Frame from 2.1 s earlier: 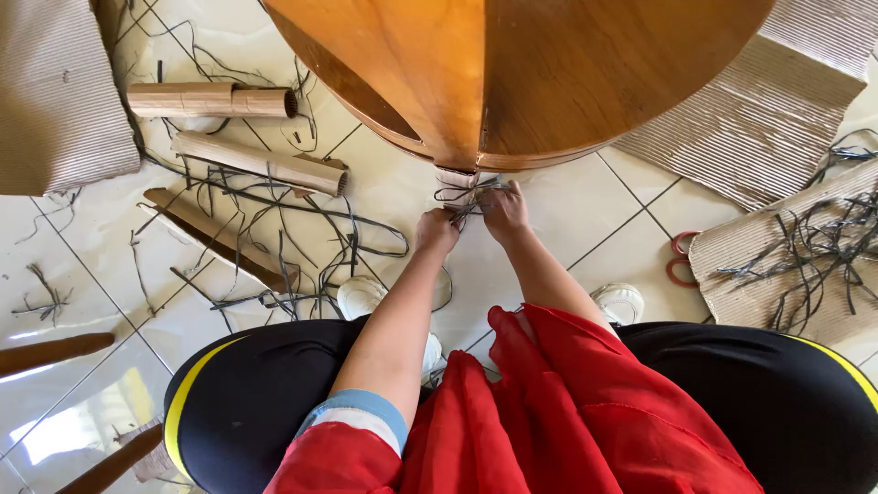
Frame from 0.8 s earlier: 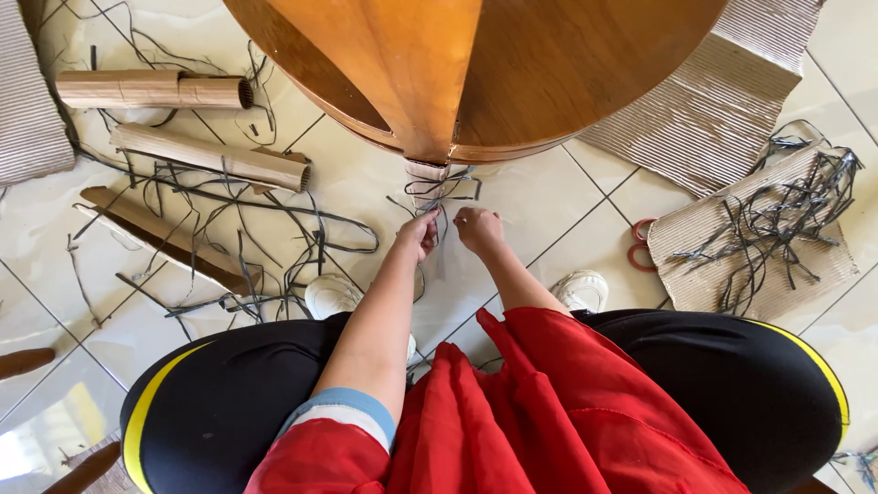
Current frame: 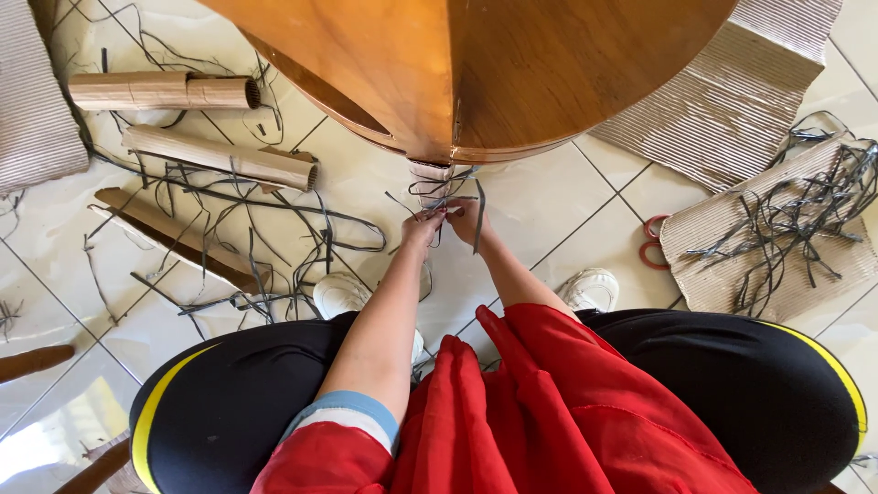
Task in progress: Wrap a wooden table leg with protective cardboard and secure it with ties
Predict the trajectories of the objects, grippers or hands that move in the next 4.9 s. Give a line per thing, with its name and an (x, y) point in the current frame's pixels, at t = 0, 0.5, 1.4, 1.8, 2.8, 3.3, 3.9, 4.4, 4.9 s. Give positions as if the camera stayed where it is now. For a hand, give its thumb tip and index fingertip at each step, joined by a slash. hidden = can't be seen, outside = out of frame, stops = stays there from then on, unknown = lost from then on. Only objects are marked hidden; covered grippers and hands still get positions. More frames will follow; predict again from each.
left hand: (444, 211)/(438, 213) (443, 211)/(440, 209) (429, 208)/(431, 206) (428, 214)/(421, 207) (386, 195)/(377, 188) (432, 213)/(430, 213) (429, 222)/(420, 204) (434, 211)/(416, 206) (433, 214)/(428, 206)
right hand: (448, 215)/(447, 205) (449, 201)/(446, 203) (443, 204)/(442, 207) (445, 210)/(442, 207) (456, 196)/(445, 200) (452, 194)/(448, 201) (437, 216)/(433, 211) stops

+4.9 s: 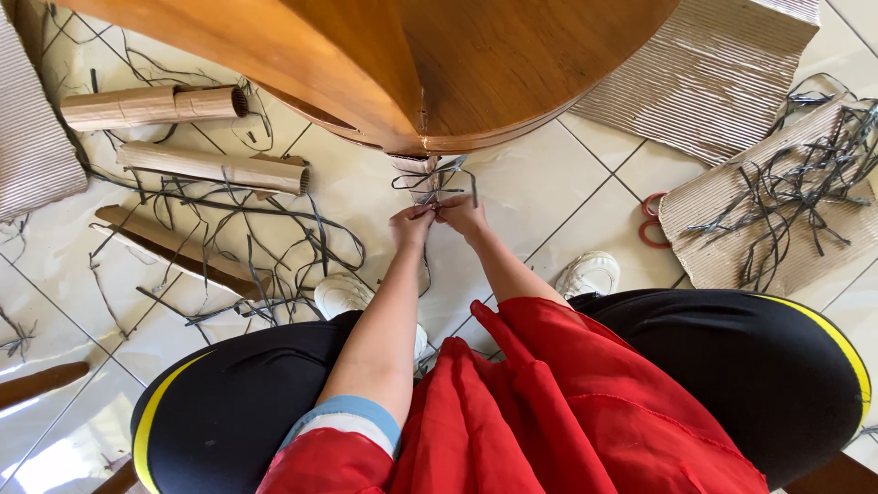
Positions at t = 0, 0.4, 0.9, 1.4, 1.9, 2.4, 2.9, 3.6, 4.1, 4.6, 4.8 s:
long pale cardboard sleeve: (214, 166) (214, 166) (214, 166) (214, 166) (214, 166) (214, 166) (214, 166) (214, 166) (392, 218) (471, 213) (464, 228)
black plastic tie string: (432, 204) (434, 207) (431, 207) (435, 196) (443, 185) (445, 221) stops
left hand: (434, 212)/(429, 205) (437, 211)/(435, 205) (420, 203)/(418, 203) (406, 199)/(409, 206) (411, 208)/(407, 209) (443, 229)/(441, 215) (408, 220)/(384, 210) (398, 197)/(365, 206) (472, 229)/(480, 229) (443, 229)/(450, 229) (360, 189)/(359, 186)
right hand: (440, 213)/(438, 205) (444, 214)/(443, 203) (442, 208)/(443, 205) (473, 187)/(468, 201) (503, 171)/(506, 173) (485, 222)/(487, 210) (500, 242)/(501, 240) (516, 271)/(516, 264) (475, 221)/(488, 221) (563, 157)/(542, 143) (629, 194)/(569, 161)

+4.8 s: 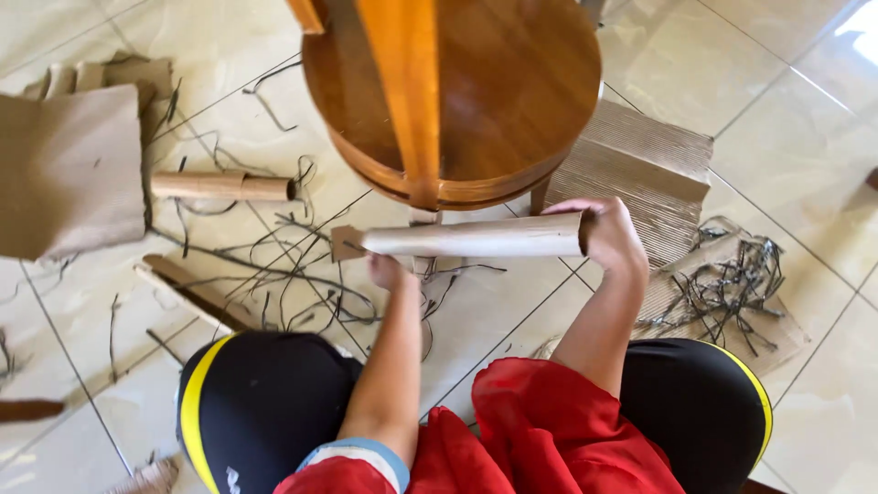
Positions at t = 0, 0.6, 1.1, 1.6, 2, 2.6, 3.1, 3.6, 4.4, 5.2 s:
wooden chair with round seat: (450, 93) (450, 93) (450, 93) (450, 93) (460, 95) (451, 84) (457, 66) (447, 76) (503, 83) (536, 70)
long pale cardboard sleeve: (477, 239) (526, 225) (538, 163) (591, 205) (560, 205) (589, 170) (607, 147) (601, 146) (596, 198) (581, 210)
left hand: (382, 248)/(380, 248) (371, 186)/(389, 193) (411, 188)/(412, 184) (350, 173)/(378, 166) (335, 132)/(376, 139) (335, 163)/(378, 165) (365, 161)/(390, 167) (385, 175)/(393, 174) (467, 180)/(472, 211) (429, 83)/(411, 70)
right hand: (576, 231)/(540, 209) (668, 201)/(637, 194) (446, 221)/(504, 205) (499, 224)/(515, 219) (514, 208)/(510, 204) (521, 191)/(522, 194) (558, 173)/(553, 172) (562, 167)/(553, 163) (542, 204)/(542, 202) (517, 198)/(522, 189)

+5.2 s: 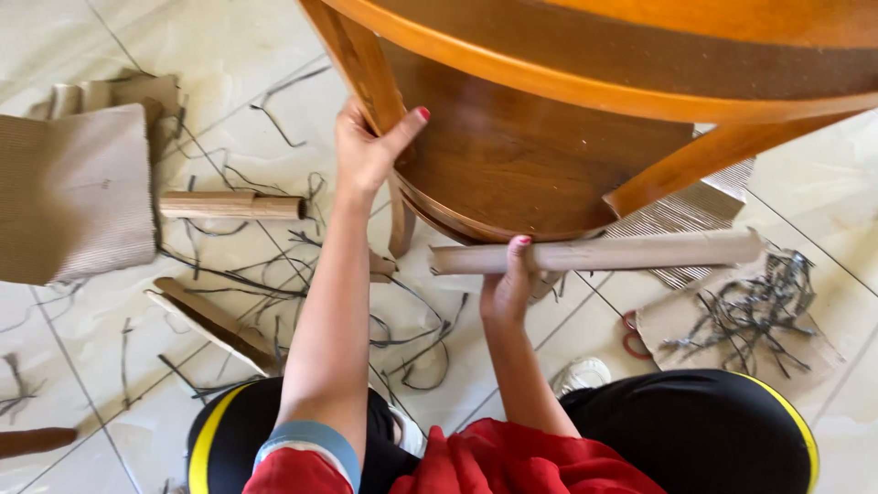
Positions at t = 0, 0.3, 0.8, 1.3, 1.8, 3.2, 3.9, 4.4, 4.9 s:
wooden chair with round seat: (549, 103) (538, 89) (481, 94) (438, 102) (438, 111) (448, 184) stops
long pale cardboard sleeve: (597, 254) (605, 246) (597, 211) (594, 187) (594, 181) (472, 293) (427, 305) (415, 279) (407, 298)
left hand: (421, 117)/(400, 103) (423, 135)/(399, 131) (396, 182)/(371, 172) (412, 201)/(379, 171) (446, 206)/(407, 170) (352, 242)/(360, 242) (419, 283)/(425, 282) (389, 271)/(401, 283) (383, 257)/(392, 272)
right hand: (525, 242)/(529, 227) (537, 234)/(558, 240) (542, 222)/(546, 222) (549, 214)/(546, 211) (566, 201)/(556, 200) (435, 315)/(450, 289) (448, 345)/(442, 324) (414, 331)/(417, 301) (416, 330)/(422, 305)

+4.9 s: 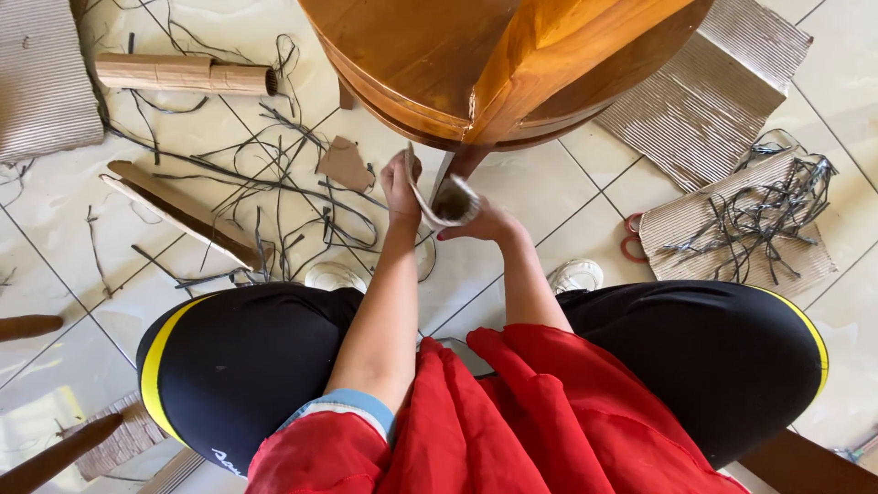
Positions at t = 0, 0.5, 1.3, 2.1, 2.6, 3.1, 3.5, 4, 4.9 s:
long pale cardboard sleeve: (442, 203) (455, 191) stops
black plastic tie string: hidden (432, 229) (450, 234) (484, 186) (523, 180) (504, 191) (497, 177) (509, 178) (494, 166)
left hand: (404, 153)/(414, 172) (402, 184)/(404, 184) (455, 234)/(452, 233) (402, 172)/(396, 172) (437, 177)/(434, 186) (523, 235)/(528, 222) (504, 185)/(524, 190) (536, 215)/(562, 170) (539, 185)/(542, 180)
right hand: (441, 236)/(446, 208) (457, 209)/(482, 190) (460, 229)/(466, 221) (515, 173)/(508, 179) (540, 183)/(530, 195) (559, 211)/(547, 230) (585, 215)/(574, 241) (564, 196)/(546, 219) (540, 211)/(534, 213)

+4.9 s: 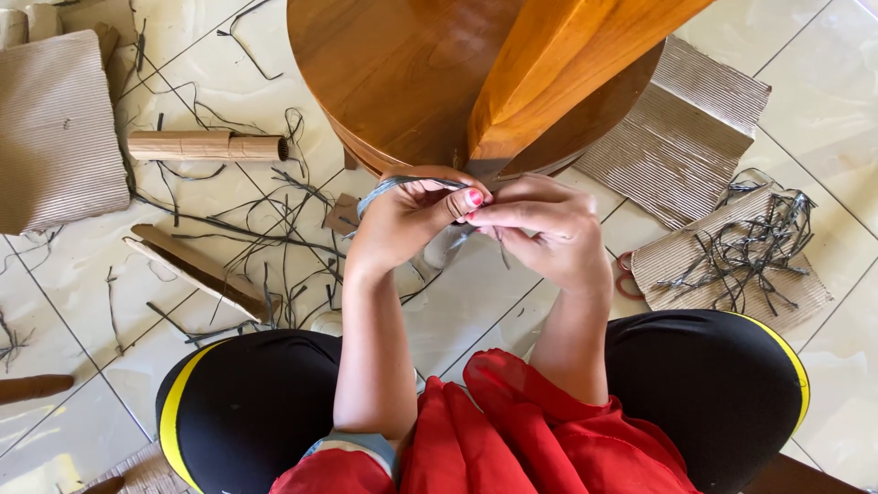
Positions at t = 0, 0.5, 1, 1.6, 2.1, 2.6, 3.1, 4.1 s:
black plastic tie string: (436, 182) (454, 177) (451, 181) (433, 176) (408, 223) (443, 198) (452, 197) (456, 206)
left hand: (480, 198)/(484, 195) (463, 178)/(469, 178) (477, 193)/(484, 189) (488, 204)/(495, 202) (458, 264)/(446, 279) (451, 274)/(443, 283) (457, 253)/(448, 245) (447, 198)/(444, 201)
right hand: (478, 217)/(472, 218) (492, 208)/(499, 210) (482, 221)/(489, 207) (488, 226)/(475, 226) (462, 266)/(458, 271) (453, 263)/(448, 272) (460, 223)/(454, 226) (469, 197)/(462, 204)

